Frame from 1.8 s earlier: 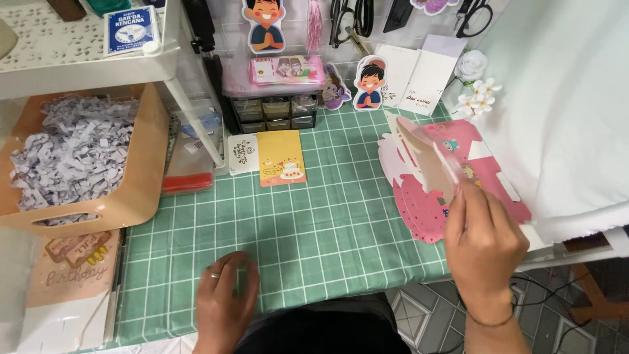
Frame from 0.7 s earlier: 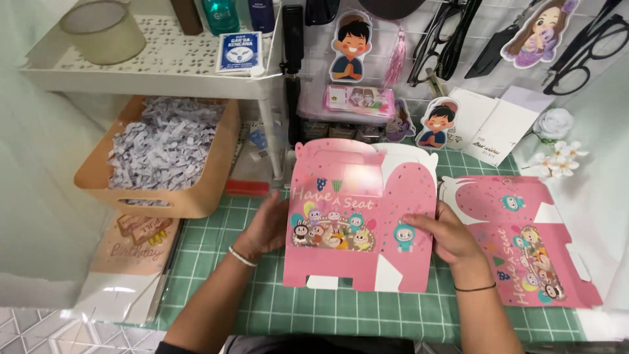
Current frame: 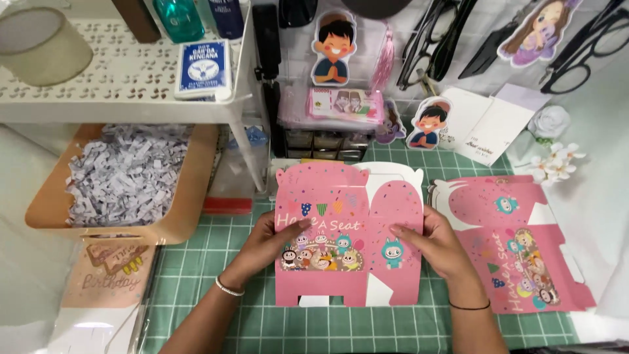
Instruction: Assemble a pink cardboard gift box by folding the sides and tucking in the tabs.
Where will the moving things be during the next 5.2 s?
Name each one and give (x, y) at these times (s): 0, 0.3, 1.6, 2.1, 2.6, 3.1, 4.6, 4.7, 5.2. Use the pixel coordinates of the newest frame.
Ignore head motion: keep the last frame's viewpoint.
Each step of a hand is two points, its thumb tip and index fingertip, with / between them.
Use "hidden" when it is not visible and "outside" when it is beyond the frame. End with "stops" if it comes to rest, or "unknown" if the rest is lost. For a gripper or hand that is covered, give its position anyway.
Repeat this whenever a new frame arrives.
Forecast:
pink cardboard gift box: (348, 236) (346, 233) (346, 223) (330, 239) (331, 239) (331, 240) (344, 236) (342, 239) (339, 241)
left hand: (303, 226)/(298, 233) (307, 224)/(301, 229) (313, 227)/(268, 187) (410, 338)/(426, 318) (412, 334)/(427, 316) (412, 332)/(427, 316) (283, 210)/(295, 205) (285, 215)/(299, 215) (290, 212)/(306, 213)
right hand: (394, 233)/(397, 215) (390, 220)/(393, 201) (394, 202)/(397, 193) (375, 216)/(373, 200) (372, 216)/(373, 200) (373, 216)/(374, 200) (404, 209)/(407, 181) (399, 211)/(403, 184) (370, 212)/(374, 183)

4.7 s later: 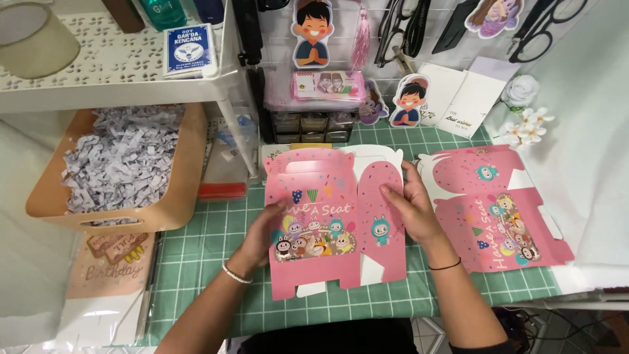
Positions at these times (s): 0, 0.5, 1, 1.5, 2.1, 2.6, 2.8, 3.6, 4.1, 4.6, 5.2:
pink cardboard gift box: (335, 221) (331, 221) (331, 219) (330, 207) (366, 215) (339, 225) (338, 224) (347, 219) (341, 225) (338, 220) (336, 247)
left hand: (279, 200)/(293, 201) (284, 196)/(300, 198) (273, 199)/(298, 204) (263, 206)/(283, 204) (307, 268)/(305, 189) (296, 237)/(289, 235) (299, 236)/(290, 235) (294, 231)/(286, 208) (317, 269)/(267, 196) (283, 234)/(290, 233) (302, 221)/(297, 190)
right hand: (387, 192)/(391, 166) (359, 191)/(362, 162) (333, 179)/(328, 167) (363, 153)/(370, 107) (394, 277)/(443, 200) (387, 233)/(386, 222) (391, 238)/(387, 234) (416, 215)/(407, 212) (394, 255)/(384, 208) (384, 229)/(388, 224) (382, 223)/(376, 211)

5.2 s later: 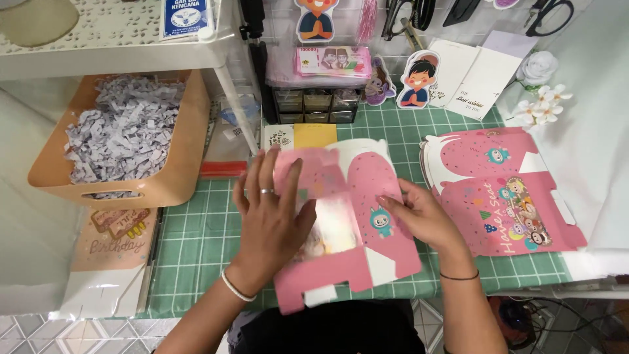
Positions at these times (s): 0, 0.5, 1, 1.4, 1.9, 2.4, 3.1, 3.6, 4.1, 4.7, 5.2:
pink cardboard gift box: (339, 224) (338, 242) (330, 217) (324, 205) (327, 212) (328, 200) (335, 200) (333, 200) (335, 205) (338, 199) (335, 193)
left hand: (305, 197)/(299, 163) (349, 233)/(342, 157) (317, 150)/(322, 145) (314, 137)/(315, 137) (325, 140)/(328, 142) (339, 212)/(357, 117) (324, 215)/(346, 121) (329, 215)/(342, 119) (320, 207)/(288, 164) (320, 198)/(308, 172) (322, 197)/(314, 180)
right hand: (388, 202)/(382, 190) (361, 180)/(347, 168) (344, 150)/(340, 151) (346, 133)/(347, 141) (349, 143)/(350, 148) (353, 135)/(356, 145) (363, 131)/(354, 132) (360, 130)/(354, 140) (355, 134)/(349, 141) (337, 178)/(333, 132) (352, 190)/(341, 179)

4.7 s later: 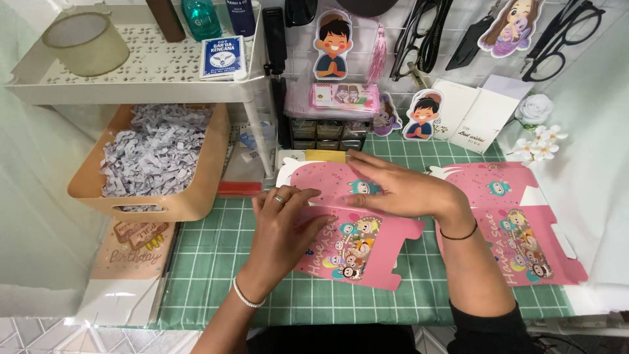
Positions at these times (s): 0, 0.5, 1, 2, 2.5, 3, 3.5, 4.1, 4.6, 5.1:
pink cardboard gift box: (346, 222) (344, 217) (351, 215) (359, 202) (355, 213) (348, 234) (360, 208) (379, 219) (389, 237) (413, 243)
left hand: (329, 221)/(320, 196) (332, 220)/(325, 204) (333, 210)/(344, 213) (319, 175)/(318, 181) (265, 213)/(271, 227) (267, 233)/(273, 241) (334, 249)/(315, 218) (318, 258)/(326, 242) (323, 266)/(332, 256) (333, 279)/(349, 271)
right hand: (346, 203)/(343, 161) (359, 214)/(350, 204) (376, 215)/(363, 200) (431, 177)/(493, 118) (414, 250)/(401, 249) (408, 266)/(402, 243) (416, 253)/(406, 239) (384, 266)/(391, 258) (364, 271)/(434, 236) (363, 276)/(398, 220)

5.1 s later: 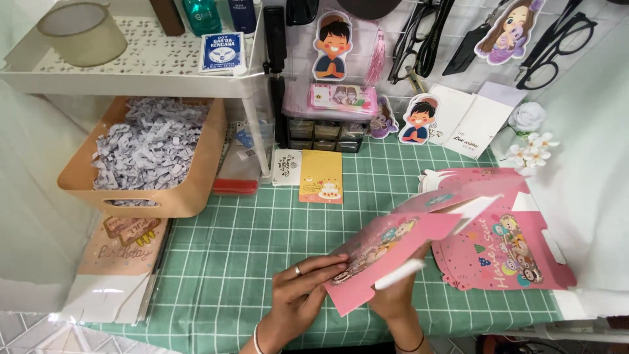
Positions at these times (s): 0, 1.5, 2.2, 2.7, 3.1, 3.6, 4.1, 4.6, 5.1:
pink cardboard gift box: (408, 241) (345, 215) (344, 212) (348, 210) (344, 205) (328, 209) (320, 237) (326, 220) (327, 223)
left hand: (327, 276)/(344, 267) (273, 234)/(267, 202) (294, 239)/(269, 181) (300, 243)/(273, 193) (301, 223)/(282, 170) (271, 169)/(285, 168) (314, 165)/(324, 166) (260, 150)/(272, 149) (320, 286)/(279, 234)
right hand: (357, 273)/(394, 218) (380, 253)/(419, 217) (405, 264)/(439, 230) (395, 266)/(431, 221) (371, 254)/(413, 213) (387, 266)/(415, 246) (332, 338)/(336, 250) (332, 238)/(338, 229) (333, 239)/(338, 227)

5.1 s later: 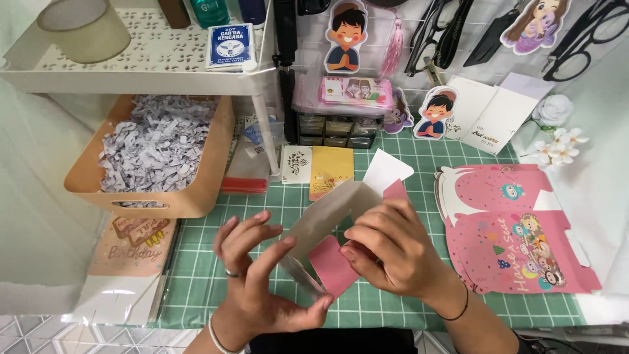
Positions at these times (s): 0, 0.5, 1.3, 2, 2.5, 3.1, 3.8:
pink cardboard gift box: (339, 231) (340, 229) (340, 216) (348, 211) (346, 197) (360, 203) (357, 204)
left hand: (332, 298)/(289, 243) (332, 295)/(331, 283) (280, 296)/(317, 265) (301, 282)/(320, 256) (304, 235)/(312, 239) (316, 242)/(325, 240) (308, 245)/(310, 244)
right hand: (345, 248)/(350, 235) (348, 285)/(360, 225) (375, 248)/(378, 238) (389, 237)/(384, 235) (395, 234)/(388, 227) (344, 244)/(345, 234) (360, 243)/(361, 232)

